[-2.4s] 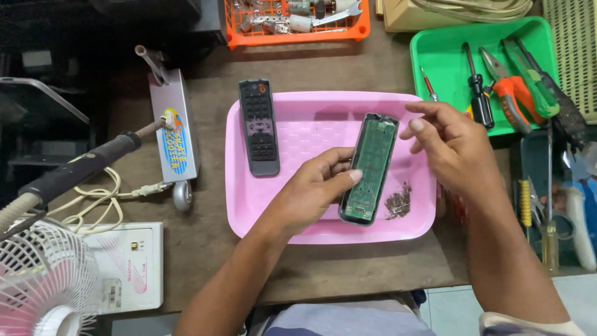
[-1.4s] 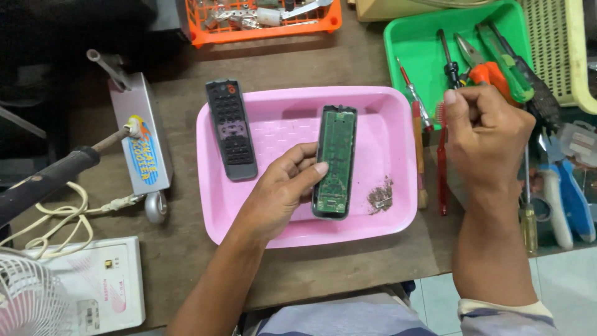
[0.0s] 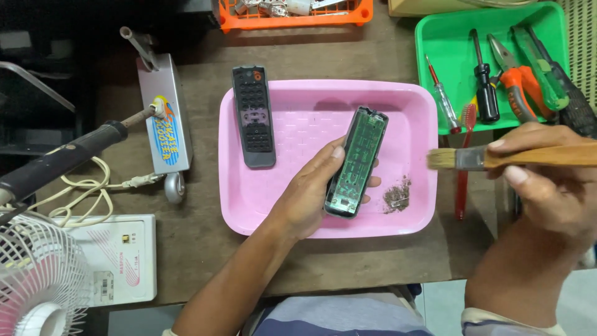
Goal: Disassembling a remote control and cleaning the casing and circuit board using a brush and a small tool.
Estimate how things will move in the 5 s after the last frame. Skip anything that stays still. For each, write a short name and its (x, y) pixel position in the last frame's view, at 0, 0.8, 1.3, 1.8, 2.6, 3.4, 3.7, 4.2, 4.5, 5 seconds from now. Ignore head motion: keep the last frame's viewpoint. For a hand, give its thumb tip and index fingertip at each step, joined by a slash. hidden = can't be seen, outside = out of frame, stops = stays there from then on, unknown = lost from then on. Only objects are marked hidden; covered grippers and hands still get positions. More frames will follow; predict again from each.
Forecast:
remote casing half with green circuit board: (356, 162) (351, 158) (354, 159) (368, 164) (362, 160) (360, 150) (372, 146) (378, 145) (373, 143) (373, 144)
wooden paintbrush with red tip: (532, 157) (436, 165) (444, 160) (487, 153) (455, 189) (475, 204) (470, 190) (489, 184) (465, 206) (496, 201)
left hand: (340, 149)/(360, 133) (340, 148)/(353, 127) (343, 150)/(357, 130) (359, 156)/(372, 135) (345, 146)/(365, 128) (344, 144)/(360, 122) (358, 139)/(370, 118) (369, 139)/(376, 115) (364, 138)/(370, 112) (362, 140)/(371, 116)
right hand: (510, 173)/(505, 144) (409, 157)/(406, 148) (417, 153)/(416, 140) (455, 142)/(459, 121) (425, 186)/(419, 176) (437, 205)/(429, 192) (436, 188)/(430, 174) (451, 179)/(450, 159) (427, 207)/(420, 193) (455, 198)/(449, 186)

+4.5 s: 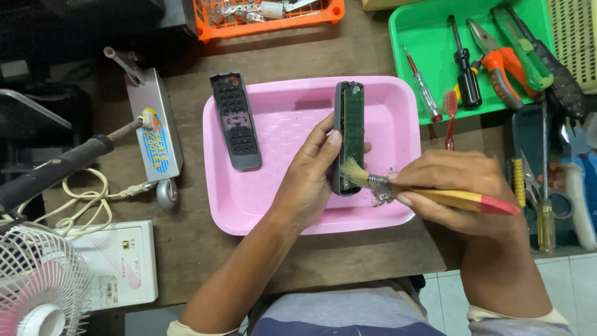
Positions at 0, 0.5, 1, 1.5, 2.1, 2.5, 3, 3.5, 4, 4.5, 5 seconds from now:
remote casing half with green circuit board: (349, 138) (350, 140) (349, 140) (347, 139) (348, 141) (351, 143) (358, 151) (365, 159) (366, 160) (359, 156) (355, 153)
wooden paintbrush with red tip: (431, 194) (460, 187) (451, 188) (435, 197) (434, 198) (436, 184) (462, 169) (484, 146) (480, 151) (481, 175) (458, 191)
left hand: (338, 134)/(345, 108) (336, 136)/(347, 111) (335, 135)/(345, 112) (334, 135)/(343, 111) (338, 138)/(344, 112) (340, 140)/(347, 114) (347, 147)/(359, 123) (351, 153)/(369, 131) (350, 150)/(371, 133) (347, 146)/(366, 135) (342, 143)/(362, 135)
right hand: (399, 197)/(393, 184) (427, 187)/(421, 175) (419, 190)/(412, 177) (405, 203)/(396, 188) (405, 203)/(394, 189) (405, 186)/(402, 169) (432, 166)/(425, 153) (460, 133)/(459, 118) (455, 130)/(459, 120) (453, 152)/(446, 150) (420, 179)/(418, 178)

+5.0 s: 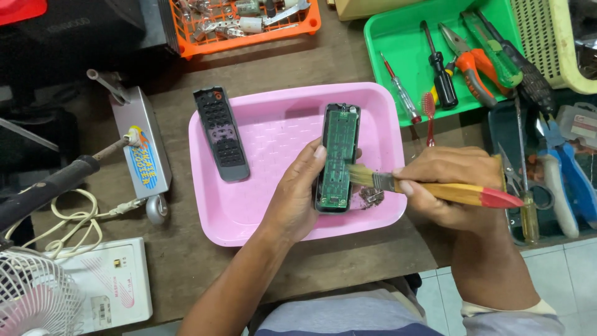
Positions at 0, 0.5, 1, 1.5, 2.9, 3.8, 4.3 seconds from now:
remote casing half with green circuit board: (338, 159) (333, 155) (324, 148) (322, 163) (342, 182) (348, 175) (343, 182)
wooden paintbrush with red tip: (436, 189) (429, 185) (421, 196) (452, 177) (470, 217) (447, 203) (473, 209)
left hand: (323, 149)/(343, 140) (320, 148)/(336, 134) (308, 142)/(325, 129) (313, 154)/(334, 148) (369, 182)/(362, 157) (361, 149)/(377, 150) (326, 140)/(370, 158)
right hand: (399, 180)/(398, 179) (394, 178)/(395, 171) (385, 193)/(387, 193) (427, 166)/(426, 155) (449, 206)/(450, 189) (428, 190)/(433, 179) (447, 197)/(450, 179)

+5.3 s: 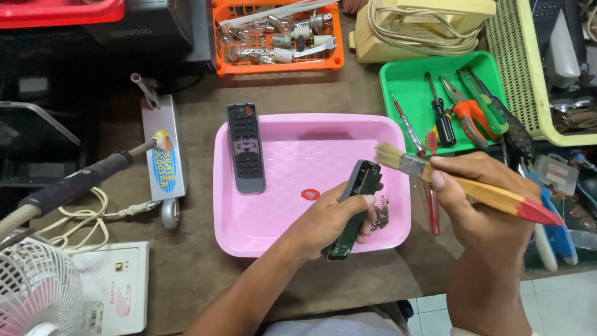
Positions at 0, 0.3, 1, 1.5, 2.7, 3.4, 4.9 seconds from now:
remote casing half with green circuit board: (354, 210) (355, 211) (355, 211) (359, 216) (359, 226) stops
wooden paintbrush with red tip: (466, 187) (468, 186) (463, 189) (501, 185) (468, 156) (456, 160) (456, 153)
left hand: (369, 202)/(372, 207) (371, 199)/(373, 208) (369, 199)/(372, 210) (374, 212)/(373, 218) (373, 223)/(376, 231) stops
right hand: (438, 170)/(437, 162) (440, 169)/(439, 161) (439, 172)/(435, 166) (476, 166)/(472, 167) (449, 176)/(434, 165) (442, 181)/(425, 171) (443, 174)/(423, 168)

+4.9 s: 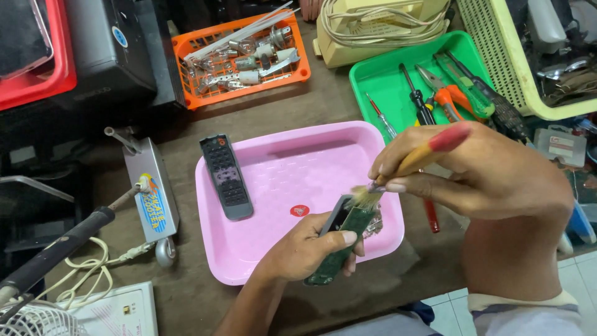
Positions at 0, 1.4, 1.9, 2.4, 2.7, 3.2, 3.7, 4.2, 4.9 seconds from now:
remote casing half with green circuit board: (342, 239) (317, 211) (309, 203) (300, 192) (301, 195) (304, 197) (304, 198) (312, 200) (326, 213)
wooden paintbrush with red tip: (410, 163) (348, 157) (347, 150) (361, 206) (364, 216) (365, 227) (364, 230) (402, 221) (394, 227)
left hand: (353, 236)/(359, 246) (307, 182)/(344, 207) (294, 175)/(330, 171) (270, 177)/(300, 160) (280, 183)/(295, 158) (290, 181)/(303, 165) (293, 182)/(304, 164) (285, 177)/(324, 166) (305, 179)/(348, 180)
right hand: (399, 188)/(381, 182) (341, 172)/(355, 171) (345, 165)/(345, 159) (346, 222)/(347, 216) (342, 235)/(355, 231) (344, 237)/(335, 217) (348, 237)/(333, 219) (388, 217)/(370, 207) (367, 243)/(360, 230)

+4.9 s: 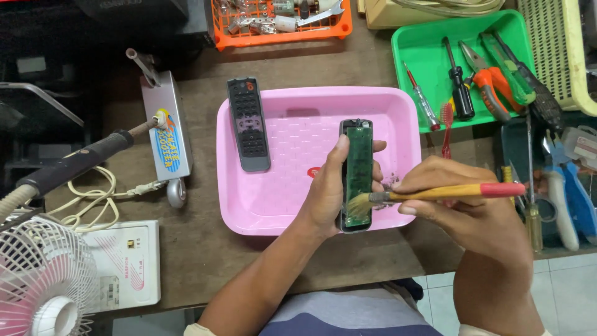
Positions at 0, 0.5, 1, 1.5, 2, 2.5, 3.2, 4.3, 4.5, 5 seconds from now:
remote casing half with green circuit board: (355, 175) (362, 182) (369, 188) (368, 189) (372, 195) (373, 198) (374, 197) (385, 200) (383, 200) (371, 193)
wooden paintbrush with red tip: (434, 194) (457, 126) (446, 149) (459, 155) (459, 160) (460, 158) (486, 157) (510, 120) (483, 114) (501, 100)
left hand: (342, 137)/(383, 145) (349, 139)/(393, 155) (359, 145)/(399, 160) (359, 146)/(401, 170) (390, 181)/(394, 163) (391, 184)/(396, 166) (393, 185)/(396, 176) (399, 195)/(406, 185) (399, 194)/(406, 183) (390, 181)/(393, 168)
right hand: (401, 207)/(395, 194) (418, 125)/(424, 112) (409, 154)/(412, 144) (420, 155)/(423, 146) (421, 159)/(424, 146) (423, 157)/(430, 145) (441, 152)/(446, 137) (451, 144)/(455, 131) (450, 135)/(450, 134) (461, 122)/(466, 130)

